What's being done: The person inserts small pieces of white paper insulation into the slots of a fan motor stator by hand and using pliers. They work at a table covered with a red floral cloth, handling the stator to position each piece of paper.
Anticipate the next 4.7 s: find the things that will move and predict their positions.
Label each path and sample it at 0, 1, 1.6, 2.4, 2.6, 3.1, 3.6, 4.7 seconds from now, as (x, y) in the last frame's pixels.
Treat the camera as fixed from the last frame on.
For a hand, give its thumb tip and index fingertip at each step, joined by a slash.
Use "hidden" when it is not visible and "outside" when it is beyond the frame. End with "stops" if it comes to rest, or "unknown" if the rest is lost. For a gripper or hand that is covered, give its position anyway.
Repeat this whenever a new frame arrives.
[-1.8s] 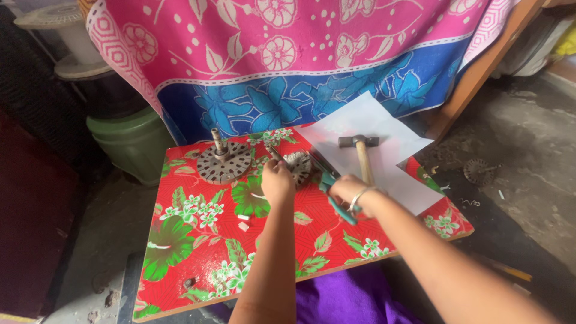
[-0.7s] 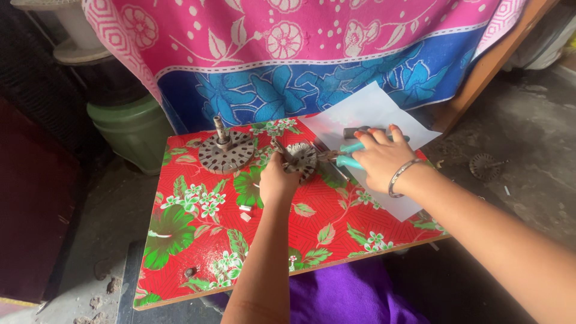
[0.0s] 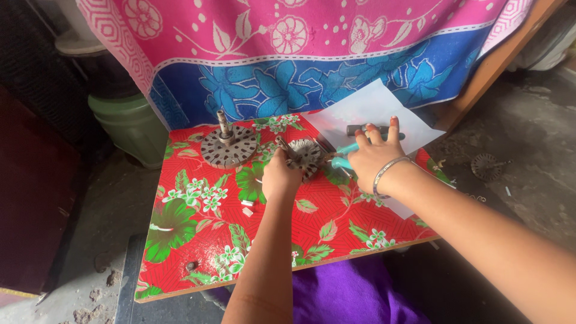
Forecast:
teal-handled pliers: (342, 157) (330, 162) (313, 208) (300, 205) (336, 174) (339, 161) (326, 163) (324, 159)
left hand: (303, 171)/(289, 157) (293, 171)/(287, 158) (293, 165)/(289, 156) (294, 151)/(287, 157) stops
right hand: (369, 175)/(360, 162) (366, 173)/(364, 167) (348, 221)/(331, 223) (332, 222)/(321, 210) (373, 197)/(359, 178) (375, 173)/(371, 160) (364, 168)/(363, 159) (365, 177)/(365, 173)

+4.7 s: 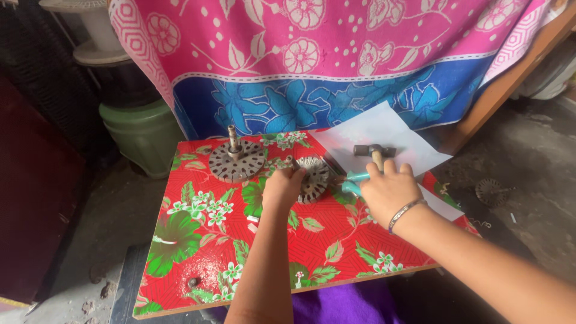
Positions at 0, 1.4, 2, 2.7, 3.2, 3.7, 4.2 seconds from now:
teal-handled pliers: (353, 183) (375, 212) (376, 226) stops
left hand: (303, 171)/(298, 176) (301, 169)/(296, 175) (299, 165)/(296, 174) stops
right hand: (377, 198)/(376, 194) (388, 225)/(382, 233) (350, 206)/(347, 197) (328, 206)/(324, 203) (328, 202)/(323, 196) (322, 197)/(322, 191) (322, 195)/(322, 190)

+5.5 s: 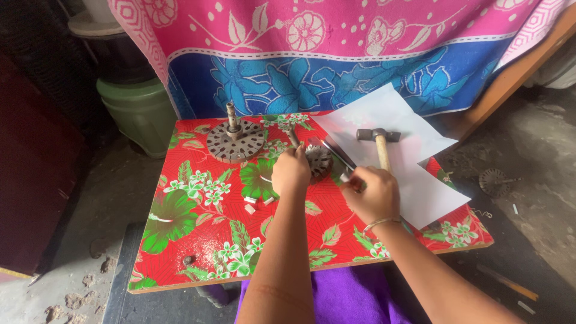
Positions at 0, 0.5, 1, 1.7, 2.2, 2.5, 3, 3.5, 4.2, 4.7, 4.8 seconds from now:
slotted metal stator with white paper inserts: (317, 162) (313, 155) (308, 149) (317, 160) (316, 160) (314, 160) (318, 162) (318, 163) stops
small folded white paper piece: (345, 178) (267, 155) (228, 195) stops
right hand: (347, 184)/(353, 186) (269, 162)/(275, 156) (295, 167)/(294, 160) (334, 162)/(335, 159) (335, 164)/(333, 159) (328, 166)/(335, 156) (325, 146)/(336, 141) (261, 152)/(265, 146) (329, 160)/(330, 155) stops

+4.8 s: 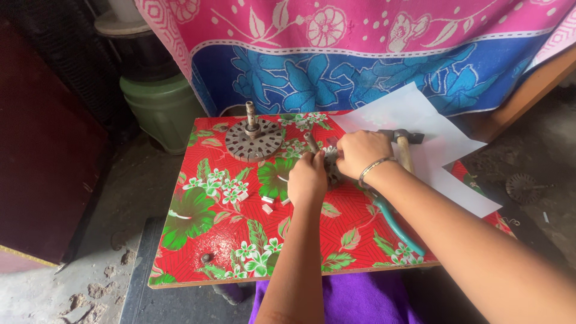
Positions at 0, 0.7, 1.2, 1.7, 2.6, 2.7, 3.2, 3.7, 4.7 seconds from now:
slotted metal stator with white paper inserts: (330, 167) (332, 166) (311, 150) (303, 163) (307, 167) stops
teal-handled pliers: (387, 214) (387, 214) (390, 210) (380, 203) (339, 163) (340, 163) (338, 164) (335, 163) (357, 164)
left hand: (321, 152)/(317, 161) (317, 148)/(315, 155) (288, 142)/(292, 150) (282, 159)/(296, 154) (287, 166)/(301, 159) stops
right hand: (342, 161)/(342, 157) (376, 202)/(395, 194) (380, 229)/(396, 200) (382, 233)/(387, 210) (358, 183)/(350, 170) (358, 184)/(351, 171) (357, 182)/(348, 165) (355, 180)/(351, 170) (368, 186)/(368, 178)

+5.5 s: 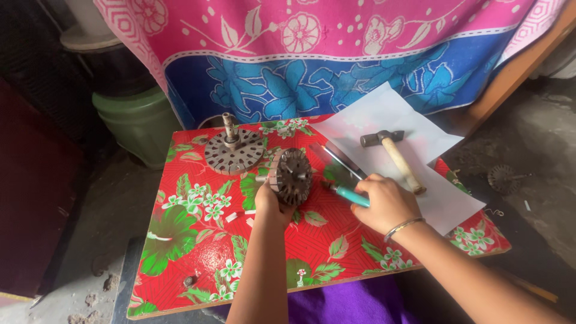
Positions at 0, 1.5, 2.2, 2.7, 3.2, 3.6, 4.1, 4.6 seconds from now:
slotted metal stator with white paper inserts: (291, 176) (302, 181) (318, 193) (315, 187) (316, 189) (319, 191) stops
teal-handled pliers: (352, 195) (348, 208) (367, 228) (367, 228) (367, 228) (367, 228) (367, 228) (354, 220)
left hand: (271, 178)/(283, 172) (277, 170)/(292, 173) (311, 185)/(305, 188) (321, 189)/(310, 184) (322, 190)/(310, 183) (317, 189)/(306, 182) stops
right hand: (353, 207)/(360, 199) (357, 215)/(356, 186) (335, 202)/(336, 195) (336, 197)/(342, 194) (336, 202)/(343, 197) (340, 205)/(341, 197) (345, 197)/(349, 194) (366, 231)/(362, 199)

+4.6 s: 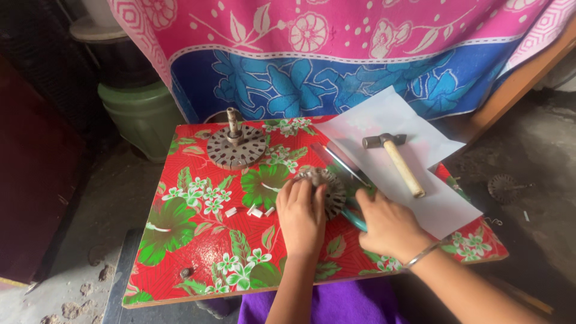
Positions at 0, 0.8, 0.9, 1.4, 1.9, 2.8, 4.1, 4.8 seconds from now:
teal-handled pliers: (356, 219) (374, 171) (374, 172) (364, 173) (361, 173) (357, 176) (361, 171) (364, 171)
right hand: (367, 230)/(365, 199) (421, 191)/(387, 162) (421, 190)/(386, 159) (414, 174)/(382, 153) (405, 172)/(385, 153) (408, 180)/(403, 173) (407, 181)/(391, 146) (412, 187)/(393, 152)

